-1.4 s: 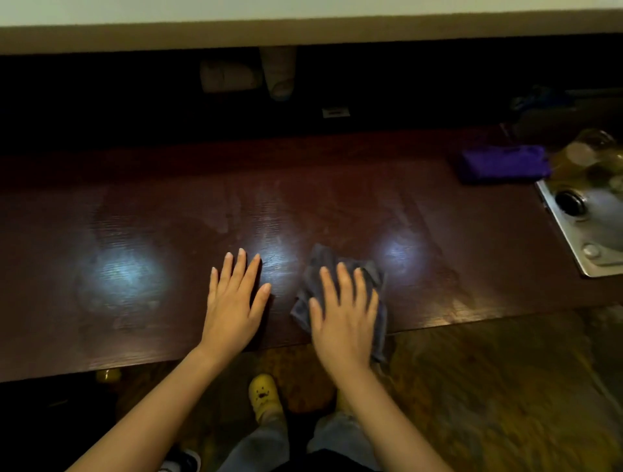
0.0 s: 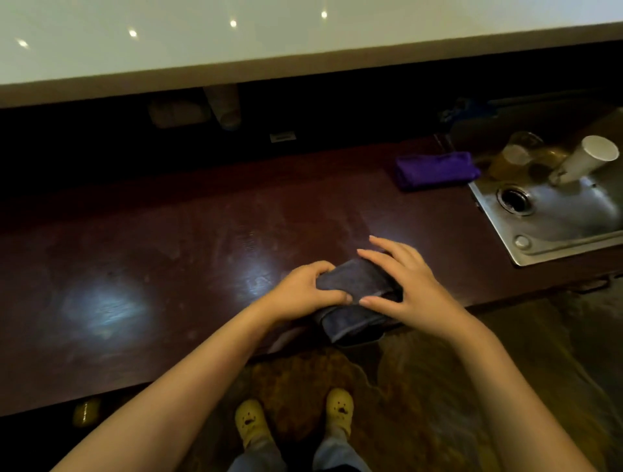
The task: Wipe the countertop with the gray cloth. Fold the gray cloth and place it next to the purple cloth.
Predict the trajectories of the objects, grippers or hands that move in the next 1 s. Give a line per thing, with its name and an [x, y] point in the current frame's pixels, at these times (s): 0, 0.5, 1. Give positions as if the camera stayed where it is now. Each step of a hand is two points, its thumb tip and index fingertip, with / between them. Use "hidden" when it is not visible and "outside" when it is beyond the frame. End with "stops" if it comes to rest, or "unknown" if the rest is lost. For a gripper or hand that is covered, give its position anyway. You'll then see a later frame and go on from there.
gray cloth: [357, 297] [437, 254] [464, 215]
left hand: [353, 297]/[343, 285] [433, 254]/[428, 235] [450, 217]/[437, 203]
right hand: [358, 299]/[355, 249] [453, 245]/[440, 228] [479, 206]/[479, 195]

